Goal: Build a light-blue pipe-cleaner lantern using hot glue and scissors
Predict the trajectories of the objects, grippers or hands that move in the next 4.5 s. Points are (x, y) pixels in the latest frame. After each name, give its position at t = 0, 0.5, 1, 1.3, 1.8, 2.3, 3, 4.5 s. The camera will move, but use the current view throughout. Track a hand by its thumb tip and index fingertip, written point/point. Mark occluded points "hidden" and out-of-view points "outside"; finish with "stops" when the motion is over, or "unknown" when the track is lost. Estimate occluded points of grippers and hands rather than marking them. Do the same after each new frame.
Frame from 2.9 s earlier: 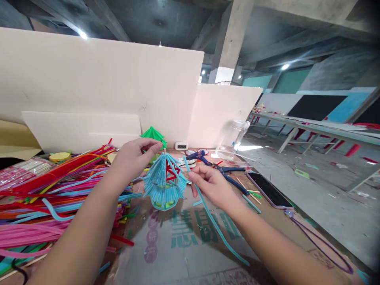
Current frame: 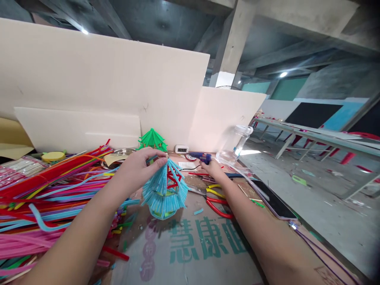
dark-blue hot glue gun: (201, 158) (215, 151) (211, 166) (204, 169) (205, 167) (205, 167) (204, 169) (203, 175)
right hand: (199, 160)/(201, 163) (208, 156)/(202, 159) (205, 173)/(194, 173) (195, 176)/(198, 176) (195, 175)/(196, 166) (195, 176)/(196, 166) (195, 177)/(196, 166) (196, 187)/(198, 177)

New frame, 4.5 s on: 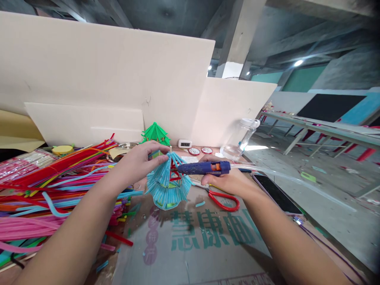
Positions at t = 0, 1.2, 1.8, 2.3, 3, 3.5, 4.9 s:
dark-blue hot glue gun: (205, 169) (203, 185) (204, 179) stops
right hand: (197, 180)/(200, 170) (199, 204)/(200, 187) (201, 195)/(207, 181) (197, 195)/(200, 178) stops

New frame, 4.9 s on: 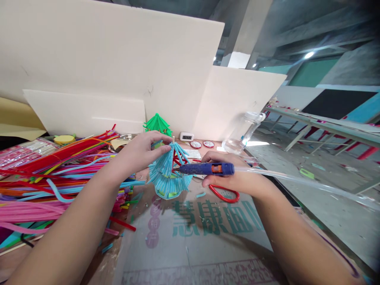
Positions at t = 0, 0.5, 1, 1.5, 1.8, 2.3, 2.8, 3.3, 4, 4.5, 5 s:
long light-blue pipe cleaner: hidden hidden hidden (110, 189) (122, 188) (162, 203) (184, 209) (190, 217) (187, 210) (190, 211) (190, 211)
dark-blue hot glue gun: (206, 169) (209, 169) (207, 173) (219, 140) (198, 142) (196, 148) stops
left hand: (171, 147)/(173, 142) (171, 145)/(173, 142) (171, 146)/(172, 141) (151, 124)/(157, 123) (148, 121)/(156, 122) (151, 120)/(160, 116) (178, 137)/(184, 135) (182, 146)/(186, 141) (174, 139)/(176, 136) (177, 140)/(176, 140) (176, 140)/(176, 141)
right hand: (199, 185)/(205, 171) (202, 184)/(206, 171) (203, 191)/(204, 173) (213, 145)/(212, 147) (195, 147)/(197, 146) (198, 155)/(200, 148) (205, 158)/(203, 170) (185, 178)/(184, 185) (180, 180)/(183, 184) (182, 179)/(185, 184) (181, 182)/(183, 187)

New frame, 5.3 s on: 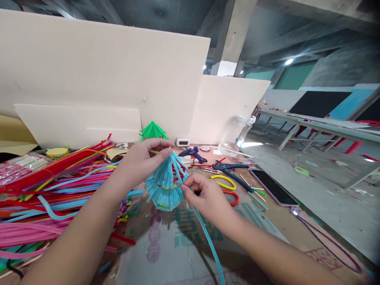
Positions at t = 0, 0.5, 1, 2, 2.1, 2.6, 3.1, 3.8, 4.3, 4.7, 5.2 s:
light-blue pipe-cleaner lantern: (166, 182) (166, 182) (167, 182) (166, 183) (166, 183) (166, 183) (166, 184) (167, 184) (167, 182) (167, 179) (170, 173)
long light-blue pipe cleaner: (199, 219) (195, 220) (189, 220) (185, 217) (185, 217) (182, 217) (182, 218) (182, 220) (181, 219) (179, 218) (185, 217)
right hand: (181, 188)/(185, 192) (180, 189)/(183, 194) (180, 189)/(181, 194) (179, 173)/(179, 180) (178, 174)/(177, 179) (179, 173)/(177, 177) (177, 171)/(175, 176) (176, 171)/(174, 175) (179, 191)/(175, 192) (172, 186)/(174, 194) (175, 181)/(177, 190)

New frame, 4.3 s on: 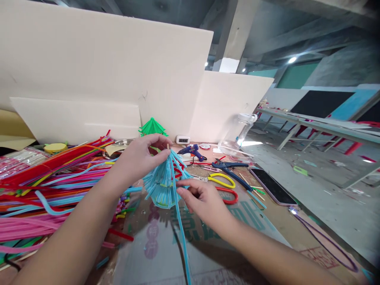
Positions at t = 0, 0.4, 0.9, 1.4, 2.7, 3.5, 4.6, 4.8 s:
light-blue pipe-cleaner lantern: (165, 179) (166, 176) (168, 171) (171, 169) (172, 170) (170, 170) stops
long light-blue pipe cleaner: (179, 217) (177, 215) (183, 215) (186, 214) (180, 214) (180, 214) (186, 210) (186, 210)
left hand: (170, 150)/(170, 147) (170, 147)/(170, 143) (169, 145)/(170, 141) (170, 144)/(173, 140) (170, 148)/(176, 141) (171, 141)/(174, 141) (148, 128)/(146, 145) (156, 135)/(153, 143)
right hand: (177, 189)/(174, 190) (170, 184)/(172, 191) (173, 178)/(176, 187) (174, 178)/(177, 187) (172, 181)/(175, 191) (174, 184)/(180, 195) (188, 172)/(194, 184) (187, 172)/(194, 185)

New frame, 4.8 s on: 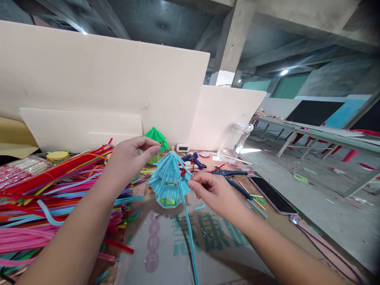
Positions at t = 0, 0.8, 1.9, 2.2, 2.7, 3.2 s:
light-blue pipe-cleaner lantern: (170, 180) (172, 181) (177, 182) (177, 182) (178, 183) (179, 184)
left hand: (159, 146)/(156, 153) (173, 156)/(173, 150) (179, 167)/(178, 154) (180, 168)/(179, 154) (179, 168)/(180, 155) (181, 169)/(183, 157)
right hand: (189, 181)/(195, 193) (186, 159)/(176, 157) (184, 166)/(181, 156) (182, 166)/(180, 156) (184, 161)/(182, 157) (185, 158)/(186, 160)

